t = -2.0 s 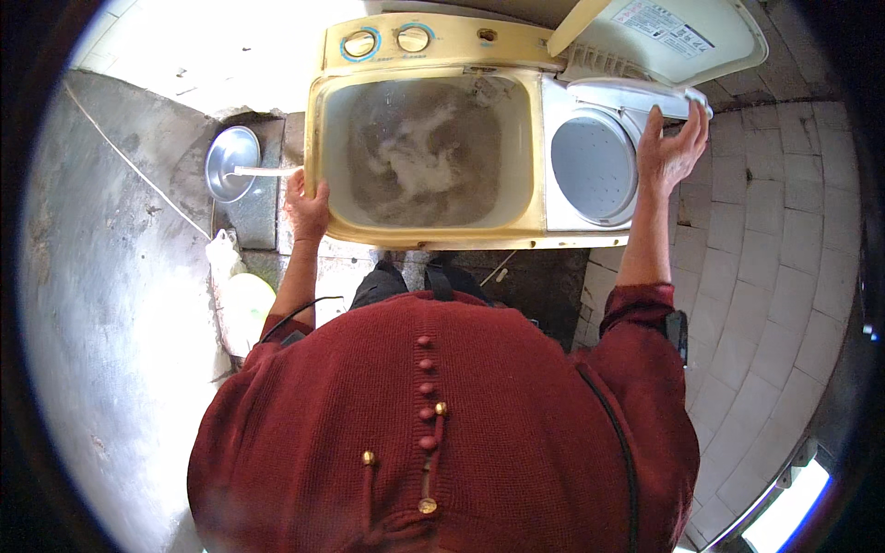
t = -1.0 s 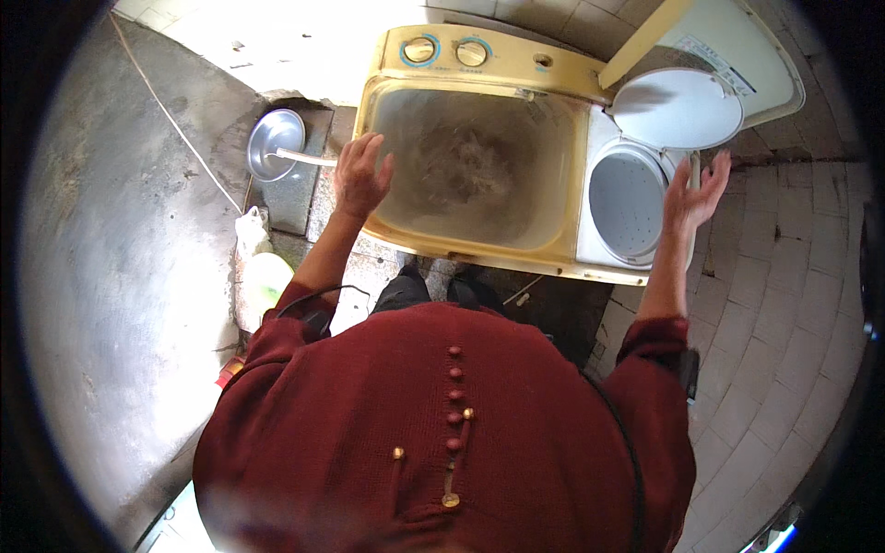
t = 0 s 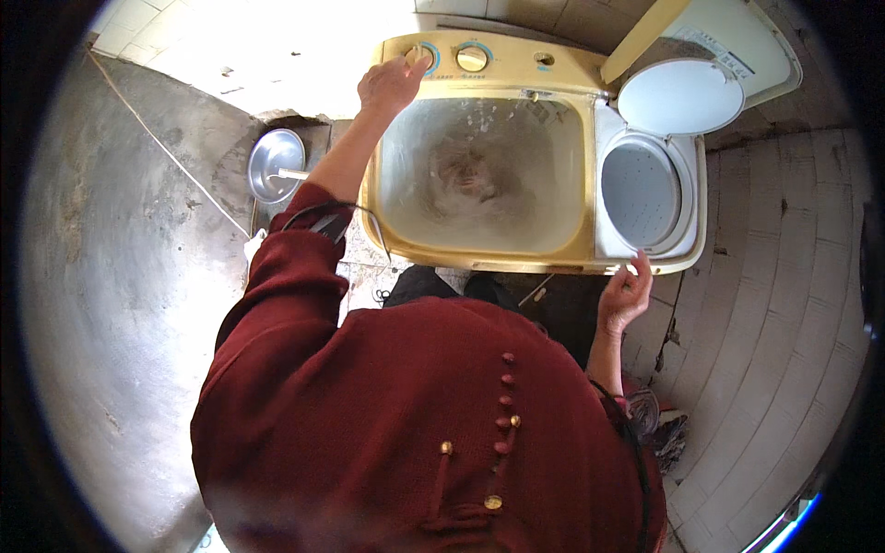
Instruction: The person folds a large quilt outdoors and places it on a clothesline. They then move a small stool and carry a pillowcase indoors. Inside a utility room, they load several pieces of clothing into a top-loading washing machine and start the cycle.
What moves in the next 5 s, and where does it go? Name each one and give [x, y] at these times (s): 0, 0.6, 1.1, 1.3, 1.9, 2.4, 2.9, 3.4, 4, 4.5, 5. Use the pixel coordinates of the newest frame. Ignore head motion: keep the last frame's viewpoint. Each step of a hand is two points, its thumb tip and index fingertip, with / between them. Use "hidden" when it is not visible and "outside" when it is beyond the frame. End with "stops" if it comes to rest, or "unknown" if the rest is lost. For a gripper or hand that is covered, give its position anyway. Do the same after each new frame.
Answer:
beige patterned cloth: [467, 176] [467, 176] [467, 176] [467, 176] [468, 165] [441, 144] [450, 172] [478, 167] [381, 105] [423, 113] [410, 114]
left hand: [420, 64]/[403, 78] [382, 121]/[366, 92] [382, 122]/[359, 89] [381, 120]/[360, 86] [381, 119]/[358, 83] [382, 123]/[361, 89] [462, 194]/[469, 168] [441, 181]/[444, 171] [302, 50]/[311, 17] [353, 63]/[355, 40] [404, 57]/[387, 44]
right hand: [625, 266]/[640, 252] [508, 221]/[517, 207] [481, 186]/[505, 177] [464, 176]/[491, 173] [478, 175]/[492, 172] [477, 164]/[483, 155] [471, 200]/[474, 191] [539, 192]/[535, 170] [434, 193]/[452, 144] [510, 114]/[519, 104] [479, 64]/[488, 29]

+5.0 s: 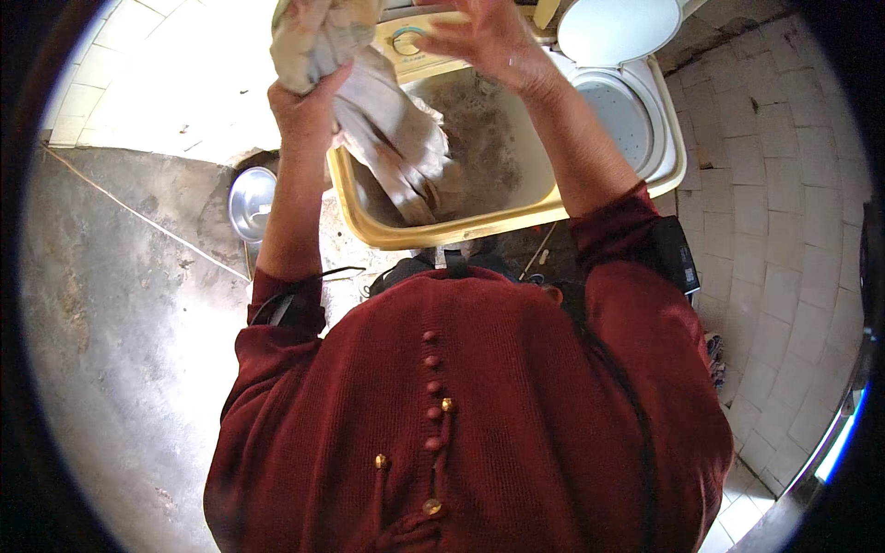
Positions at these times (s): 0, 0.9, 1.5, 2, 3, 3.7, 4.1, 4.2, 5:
beige patterned cloth: [371, 111] [424, 107] [385, 83] [451, 61] [548, 132] [528, 98] [535, 106] [551, 116] [540, 114]
left hand: [351, 60]/[332, 53] [274, 41]/[266, 25] [403, 64]/[373, 42] [455, 38]/[449, 22] [462, 173]/[455, 124] [517, 170]/[514, 162] [530, 192]/[526, 131] [518, 202]/[509, 131] [591, 161]/[580, 141]
right hand: [422, 47]/[422, 12] outside [472, 12]/outside [429, 113]/[472, 75] [600, 161]/[610, 101] [548, 157]/[535, 113] [581, 143]/[592, 125] [605, 147]/[621, 134] [579, 166]/[588, 97]

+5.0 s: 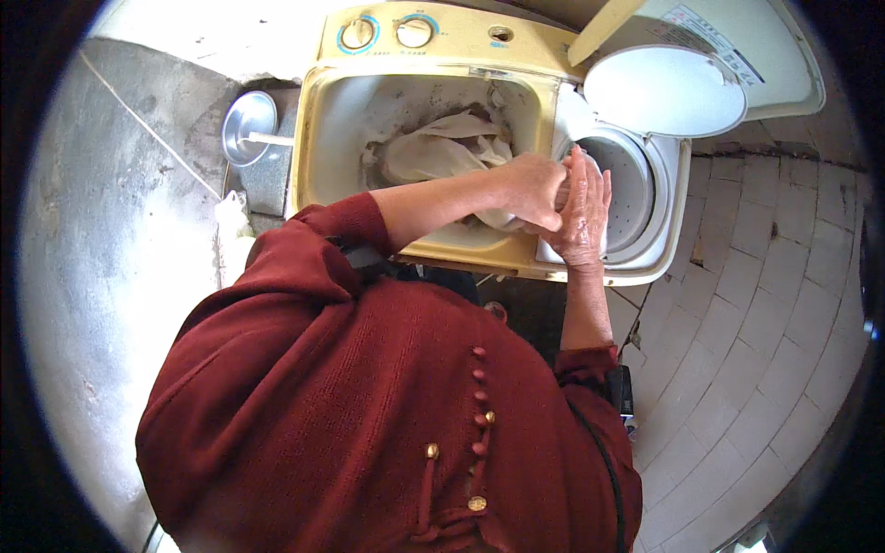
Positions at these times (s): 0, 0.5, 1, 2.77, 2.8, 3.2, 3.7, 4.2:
beige patterned cloth: [477, 163] [509, 182] [538, 178] [552, 178] [549, 180] [577, 179] [585, 173] [585, 173]
left hand: [546, 217]/[547, 189] [479, 149]/[483, 171] [493, 135]/[499, 129] [436, 131]/[432, 118] [433, 137]/[429, 125] [380, 145]/[378, 135] [384, 123]/[381, 113] [360, 133]/[359, 122]
right hand: [532, 215]/[572, 149] [544, 234]/[573, 222] [600, 230]/[658, 195] [567, 215]/[605, 186] [551, 211]/[582, 173] [598, 206]/[595, 197] [716, 164]/[734, 163] [763, 20]/[784, 23]

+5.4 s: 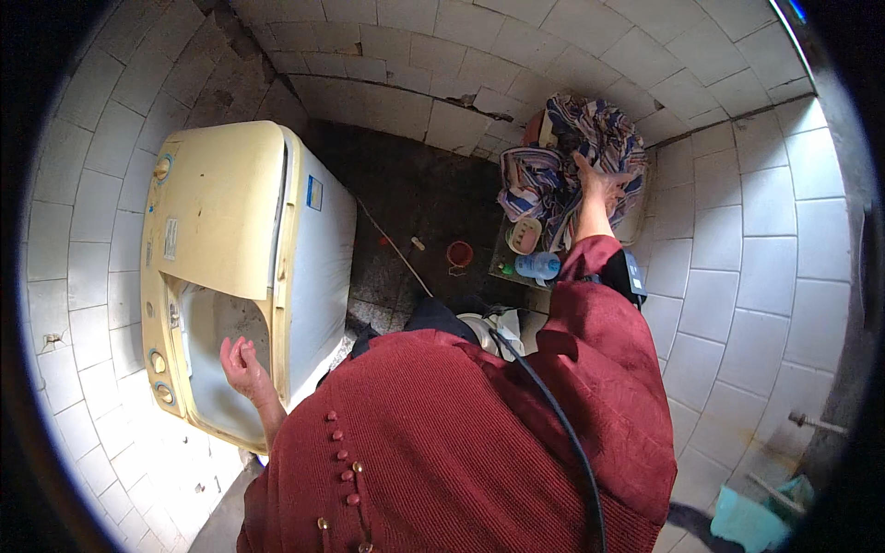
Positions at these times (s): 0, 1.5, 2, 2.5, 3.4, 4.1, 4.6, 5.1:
blue, white and orange striped sheet: [578, 159] [451, 349] [175, 363] [248, 439] [243, 457] [235, 483] [235, 466] [217, 487]
left hand: [242, 346]/[227, 338] [412, 331]/[382, 247] [253, 425]/[243, 406] [202, 475]/[195, 461] [167, 527]/[164, 522] [195, 544]/[196, 541] [174, 552]/[170, 546] [155, 460]/[147, 459]

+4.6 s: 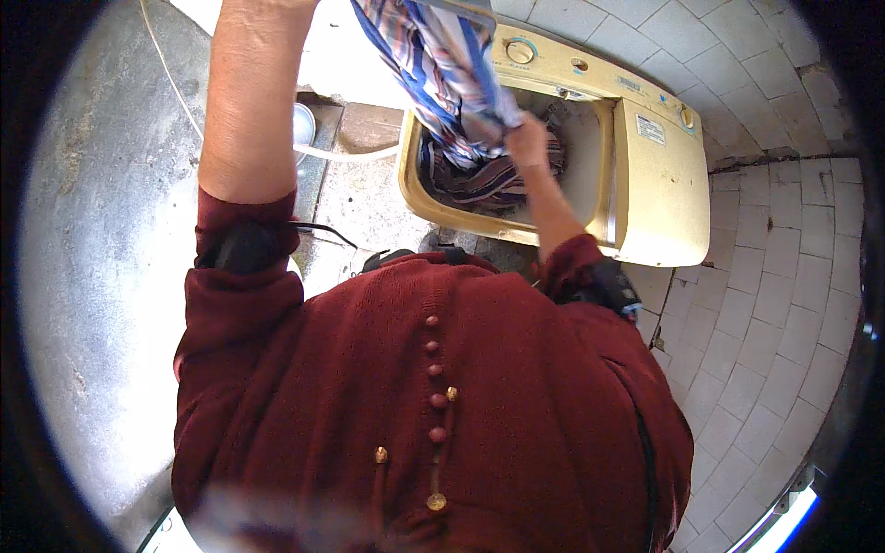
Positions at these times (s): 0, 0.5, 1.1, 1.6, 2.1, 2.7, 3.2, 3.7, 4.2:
blue, white and orange striped sheet: [456, 111] [506, 97] [394, 51] [520, 75] [559, 122] [422, 68] [495, 112] [531, 114] [468, 127]

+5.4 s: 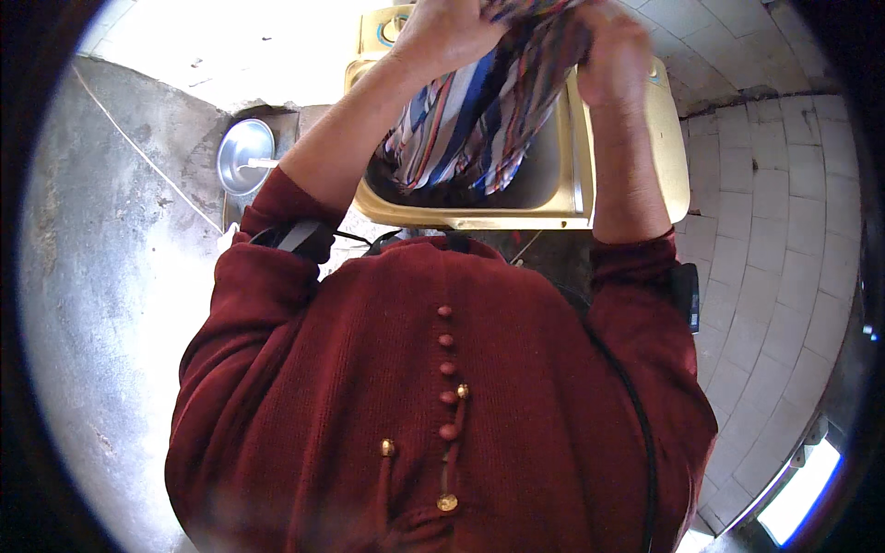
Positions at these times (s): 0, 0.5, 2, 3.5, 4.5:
blue, white and orange striped sheet: [470, 111] [448, 141] stops
left hand: [495, 27]/[494, 9] [379, 44]/[367, 48] [365, 155]/[342, 136] [293, 345]/[293, 350] [290, 342]/[292, 342]
right hand: [578, 10]/[563, 7] [546, 149]/[552, 151] [535, 175]/[546, 189] [396, 257]/[400, 240] [391, 250]/[388, 213]

